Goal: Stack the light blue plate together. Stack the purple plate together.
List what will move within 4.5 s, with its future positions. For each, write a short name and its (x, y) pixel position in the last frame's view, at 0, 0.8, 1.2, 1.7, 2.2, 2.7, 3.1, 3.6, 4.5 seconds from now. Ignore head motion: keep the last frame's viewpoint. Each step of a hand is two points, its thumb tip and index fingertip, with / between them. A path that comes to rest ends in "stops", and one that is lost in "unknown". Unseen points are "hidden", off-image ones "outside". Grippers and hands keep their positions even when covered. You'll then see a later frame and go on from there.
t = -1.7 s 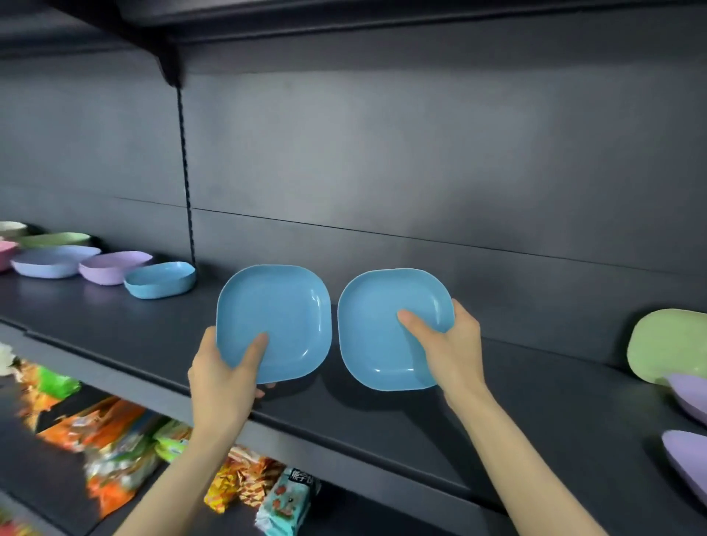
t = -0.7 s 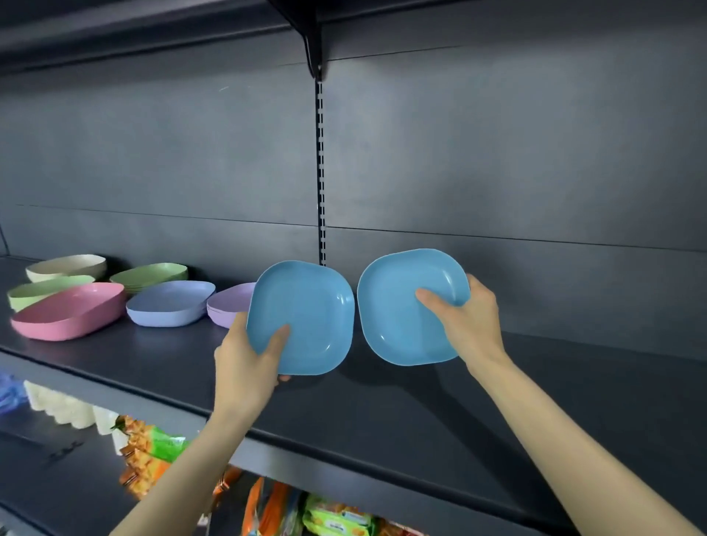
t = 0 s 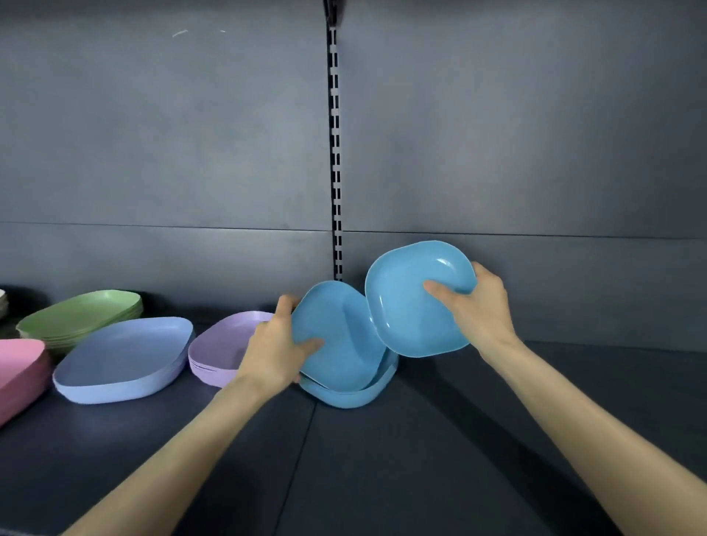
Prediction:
light blue square plate: (339, 335) (333, 362) (330, 379) hidden hidden hidden hidden hidden hidden
light blue square plate: (421, 298) (384, 314) (345, 315) (339, 351) (357, 366) stops
left hand: (320, 334)/(305, 309) (328, 318)/(324, 312) (308, 315)/(308, 303) (301, 328)/(302, 326) (332, 323)/(333, 296) (529, 294)/(526, 230) outside outside outside
right hand: (427, 278)/(442, 271) (399, 297)/(411, 289) (382, 307)/(406, 287) (380, 339)/(382, 331) (393, 326)/(409, 305) (657, 308)/(680, 263) outside outside outside

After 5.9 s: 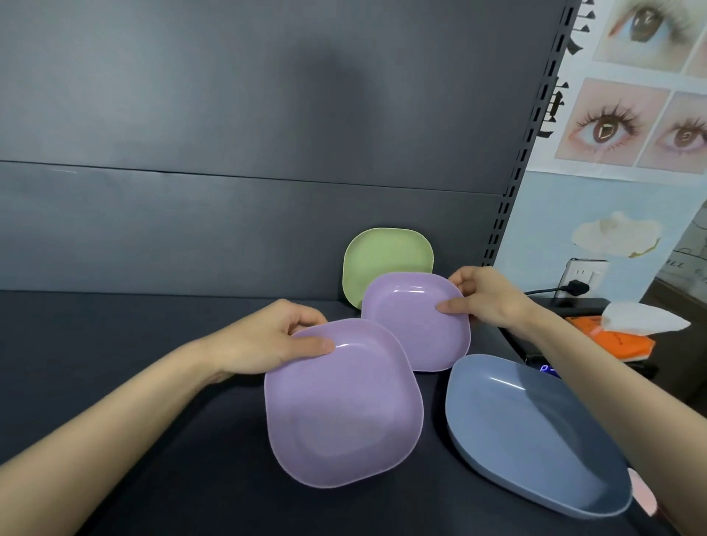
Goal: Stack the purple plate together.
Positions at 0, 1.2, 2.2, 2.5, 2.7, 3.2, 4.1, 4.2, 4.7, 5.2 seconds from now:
purple square plate: (344, 401) hidden hidden hidden hidden outside outside outside outside hidden
purple square plate: (416, 320) outside outside outside outside outside outside outside outside outside
left hand: (334, 342)/(333, 350) outside unknown
right hand: (438, 307)/(446, 296) outside outside outside outside outside outside outside outside outside

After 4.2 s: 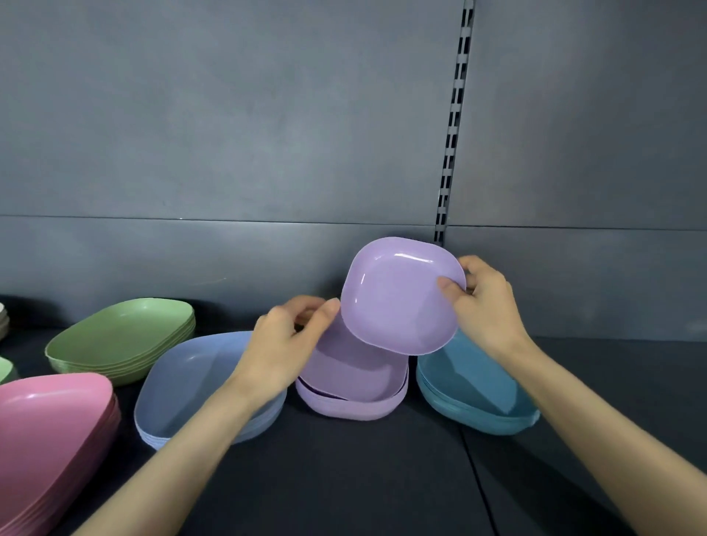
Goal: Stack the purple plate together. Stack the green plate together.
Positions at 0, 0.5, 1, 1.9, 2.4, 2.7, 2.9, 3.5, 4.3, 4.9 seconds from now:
purple square plate: (402, 296) (355, 319) (353, 345) (359, 367) stops
left hand: (339, 302)/(337, 314) (307, 323)/(305, 303) (307, 341)/(312, 318) (413, 284)/(405, 245) outside outside outside outside outside outside
right hand: (443, 277)/(439, 270) (392, 305)/(399, 293) (385, 330)/(385, 321) (470, 279)/(472, 245) outside outside outside outside outside outside

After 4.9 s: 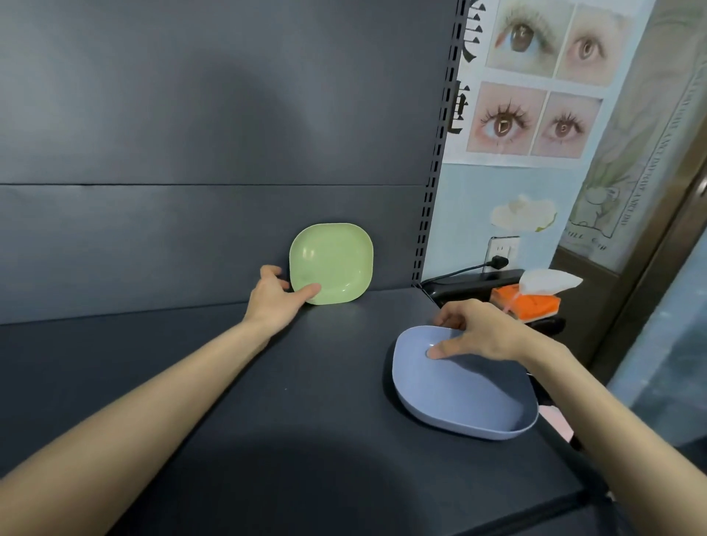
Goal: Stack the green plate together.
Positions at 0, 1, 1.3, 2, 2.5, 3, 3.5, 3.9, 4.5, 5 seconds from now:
green square plate: (331, 263) (310, 258) (227, 267) hidden hidden hidden hidden hidden hidden hidden
periwinkle blue square plate: (464, 381) (409, 322) (348, 310) outside hidden hidden hidden hidden hidden hidden
left hand: (320, 283)/(282, 268) (281, 255)/(277, 265) (189, 274)/(176, 268) unknown
right hand: (424, 352)/(433, 329) (422, 277)/(430, 287) (372, 265)/(387, 282) outside unknown

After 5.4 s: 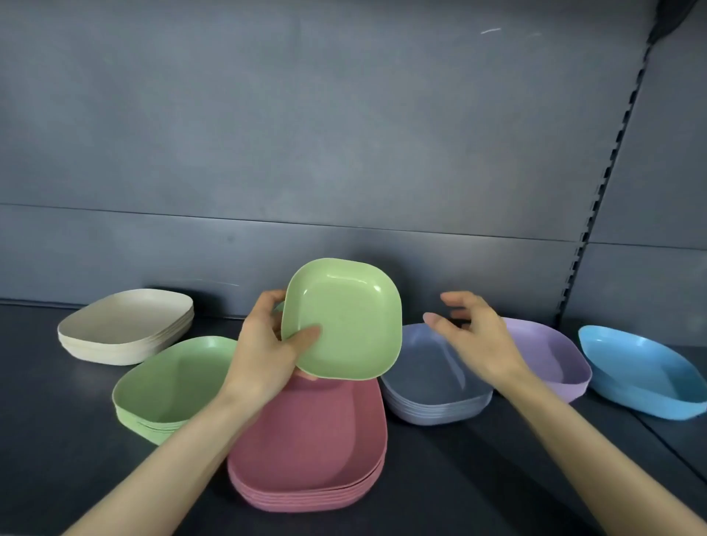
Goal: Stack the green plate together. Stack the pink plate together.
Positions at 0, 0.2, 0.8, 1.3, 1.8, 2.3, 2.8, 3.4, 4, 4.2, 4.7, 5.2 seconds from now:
green square plate: (342, 318) (334, 326) (209, 332) (188, 367) (187, 378) stops
stack of pink plates: (309, 440) (309, 440) (309, 440) (309, 440) (309, 440) (309, 440) (309, 440) (309, 440) (311, 429) (311, 434) (309, 425) (24, 354)
left hand: (318, 326)/(303, 297) (310, 332)/(297, 307) (168, 326)/(158, 306) (157, 360)/(153, 343) (141, 380)/(175, 355) (136, 359)/(184, 327) (239, 398)/(280, 331) outside/(251, 428) (278, 522)/(252, 422) outside/(248, 420) (273, 533)/(236, 417) outside
right hand: (426, 314)/(439, 291) (374, 305)/(376, 287) (258, 309)/(261, 301) (238, 355)/(241, 351) (237, 367)/(247, 353) (265, 343)/(283, 316) (374, 357)/(382, 324) (374, 500)/(373, 416) (334, 513)/(357, 399) (338, 516)/(366, 409) (341, 503)/(357, 404) outside/(60, 333)

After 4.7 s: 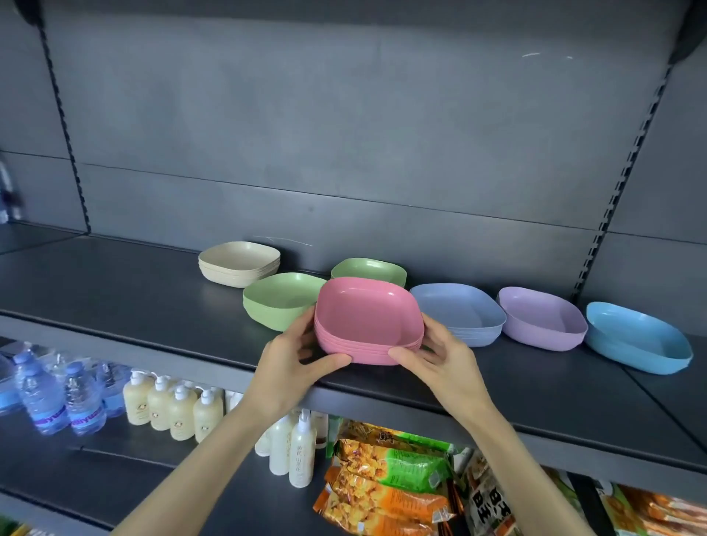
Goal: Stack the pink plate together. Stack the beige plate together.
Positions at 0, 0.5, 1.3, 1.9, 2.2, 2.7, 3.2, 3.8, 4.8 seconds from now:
stack of pink plates: (369, 320) (235, 238) (78, 201) (99, 211) (98, 226) (97, 233) (98, 234) (94, 233) (84, 230)
left hand: (349, 360)/(329, 301) (200, 275)/(181, 224) (39, 222)/(41, 192) (73, 229)/(80, 207) (66, 240)/(84, 224) (62, 246)/(92, 232) (73, 252)/(93, 228) (72, 252)/(91, 226) (81, 214)/(98, 196)
right hand: (389, 352)/(402, 307) (251, 259)/(272, 223) (81, 207)/(114, 187) (93, 216)/(121, 202) (90, 232)/(124, 221) (89, 243)/(127, 230) (88, 242)/(125, 229) (90, 239)/(121, 229) (130, 222)/(159, 203)

